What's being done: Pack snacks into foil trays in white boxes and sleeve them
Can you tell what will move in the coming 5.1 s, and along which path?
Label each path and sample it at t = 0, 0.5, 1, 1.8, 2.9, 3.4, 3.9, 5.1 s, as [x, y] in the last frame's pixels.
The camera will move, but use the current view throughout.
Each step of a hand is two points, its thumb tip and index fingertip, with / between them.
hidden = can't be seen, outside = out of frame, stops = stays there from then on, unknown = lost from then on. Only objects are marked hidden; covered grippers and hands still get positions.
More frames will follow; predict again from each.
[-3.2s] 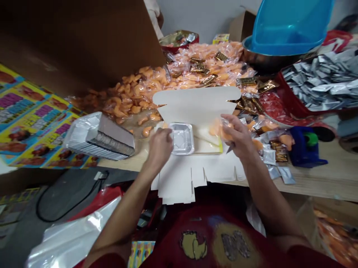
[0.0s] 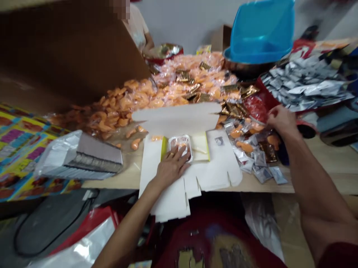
white snack box with colorful printed outside: [182, 136] [182, 136] [182, 136] [182, 136] [182, 136] [177, 141] [178, 150] [186, 152]
small clear and red sachet: [262, 119] [196, 145] [196, 145] [196, 145] hidden hidden hidden hidden
small orange snack in clear wrapper: hidden hidden hidden [272, 109] [195, 149] [195, 150] [195, 150] hidden
left hand: [187, 164]/[189, 154] [187, 166]/[189, 159] [186, 164]/[188, 158] [187, 165]/[187, 159] [185, 168]/[187, 158] [150, 141]/[138, 127] [163, 152]/[165, 144] [174, 157]/[168, 150]
right hand: [262, 123]/[262, 122] [207, 139]/[205, 136] [224, 125]/[221, 115] [277, 112]/[282, 97] [204, 157]/[199, 156] [212, 125]/[212, 117] [205, 150]/[197, 134] [222, 142]/[217, 142]

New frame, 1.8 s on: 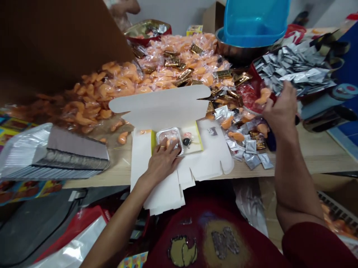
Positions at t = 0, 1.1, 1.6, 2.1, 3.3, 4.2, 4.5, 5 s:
white snack box with colorful printed outside: [171, 125] [171, 125] [169, 133] [170, 142] [178, 144] [178, 140] [177, 138] [177, 136]
small orange snack in clear wrapper: [263, 97] [187, 140] [187, 141] [187, 141] hidden hidden hidden hidden
left hand: [179, 157]/[179, 151] [178, 160]/[179, 150] [138, 134]/[122, 118] [153, 145]/[155, 136] [165, 150]/[159, 143] [168, 143]/[163, 138] [143, 133]/[144, 133] [153, 135]/[152, 122]
right hand: [268, 100]/[273, 84] [197, 148]/[191, 147] [204, 115]/[204, 106] [198, 140]/[189, 124] [215, 132]/[210, 132] [210, 140]/[200, 127] [206, 137]/[199, 126] [203, 138]/[195, 126]

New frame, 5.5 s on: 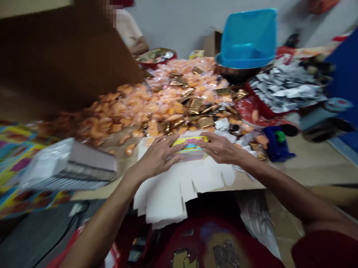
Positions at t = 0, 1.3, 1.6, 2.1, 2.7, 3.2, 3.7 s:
left hand: [176, 154]/[182, 144] [192, 152]/[196, 145] [193, 155]/[197, 150] [196, 155]/[200, 149] [201, 146]/[201, 140] [199, 150]/[207, 143] [173, 161]/[174, 151]

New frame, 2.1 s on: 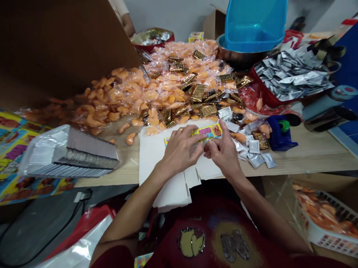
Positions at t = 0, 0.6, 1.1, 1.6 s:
left hand: [202, 142]/[206, 137] [206, 133]/[207, 127] [205, 137]/[213, 130] [178, 148]/[179, 138]
right hand: [207, 142]/[219, 120] [236, 139]/[234, 124] [289, 134]/[293, 138] [256, 155]/[252, 152]

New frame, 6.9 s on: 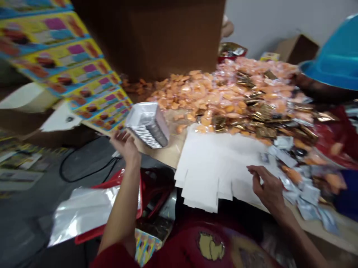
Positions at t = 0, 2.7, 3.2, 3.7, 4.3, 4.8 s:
white box blank with colorful printed outside: [215, 164] [208, 159] [234, 156] [244, 153] [244, 154] [241, 151]
right hand: [256, 174]/[248, 169] [223, 182]/[222, 159] [240, 187]/[235, 171] [241, 161]/[237, 158] [244, 199]/[239, 196] [220, 173]/[214, 173]

